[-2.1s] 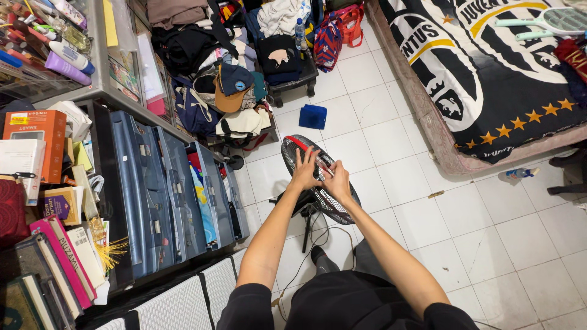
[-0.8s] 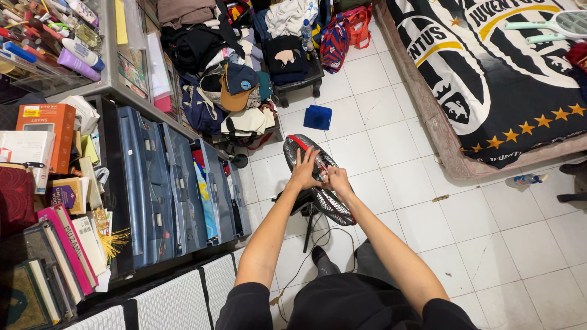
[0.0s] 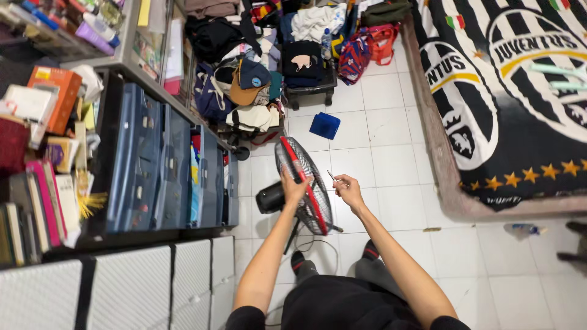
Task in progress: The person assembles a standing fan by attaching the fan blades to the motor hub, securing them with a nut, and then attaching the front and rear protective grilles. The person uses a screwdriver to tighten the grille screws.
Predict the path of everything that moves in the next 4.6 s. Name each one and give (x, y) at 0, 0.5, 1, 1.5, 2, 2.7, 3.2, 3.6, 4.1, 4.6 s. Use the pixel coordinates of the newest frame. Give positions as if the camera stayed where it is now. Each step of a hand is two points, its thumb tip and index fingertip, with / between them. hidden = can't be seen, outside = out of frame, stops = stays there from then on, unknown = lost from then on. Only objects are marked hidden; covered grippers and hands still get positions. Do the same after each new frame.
black standing fan with red-rimmed grille: (301, 187) (289, 183) (296, 188) stops
small screwdriver: (333, 177) (411, 157) (421, 101) (387, 54) (366, 50) (328, 103) (327, 107) (327, 107) hidden hidden
left hand: (312, 177)/(282, 165) (325, 181)/(292, 175) (339, 158)/(318, 156) (367, 109)/(357, 106) (359, 89)/(352, 90) (332, 123)/(324, 126) (330, 122)/(320, 125) (335, 104)/(324, 110) (351, 122)/(339, 135) (357, 159)/(347, 175)
right hand: (335, 184)/(334, 181) (391, 166)/(389, 162) (399, 123)/(397, 120) (375, 83)/(375, 82) (358, 74)/(360, 72) (327, 114)/(326, 112) (326, 111)/(326, 109) (327, 91)/(326, 90) (328, 92)/(324, 92) (321, 123)/(304, 120)

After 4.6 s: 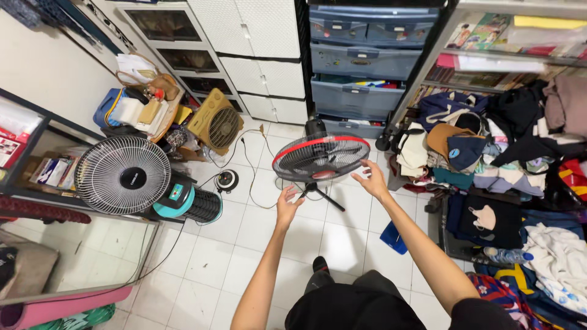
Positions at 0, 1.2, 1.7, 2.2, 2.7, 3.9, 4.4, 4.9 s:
black standing fan with red-rimmed grille: (320, 159) (316, 156) (313, 148) (310, 147) (308, 149) (307, 153) stops
left hand: (305, 200)/(293, 186) (298, 153)/(295, 124) (284, 137)/(282, 113) (276, 140)/(268, 115) (289, 133)/(276, 111) (289, 148)/(284, 147) (277, 173)/(293, 166) (251, 171)/(272, 165)
right hand: (352, 176)/(361, 162) (333, 141)/(330, 116) (314, 121)/(315, 101) (300, 118)/(300, 98) (306, 122)/(314, 103) (348, 132)/(347, 130) (370, 149)/(355, 151) (345, 157)/(333, 159)

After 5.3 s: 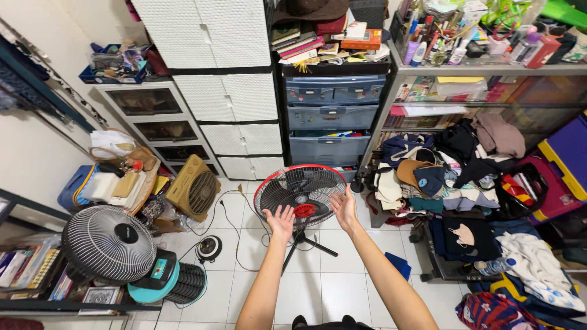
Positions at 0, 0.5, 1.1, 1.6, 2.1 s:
right hand: (350, 186)/(337, 193) (350, 183)/(337, 190) (351, 181)/(338, 185) (354, 184)/(342, 190) (363, 183)/(350, 190)

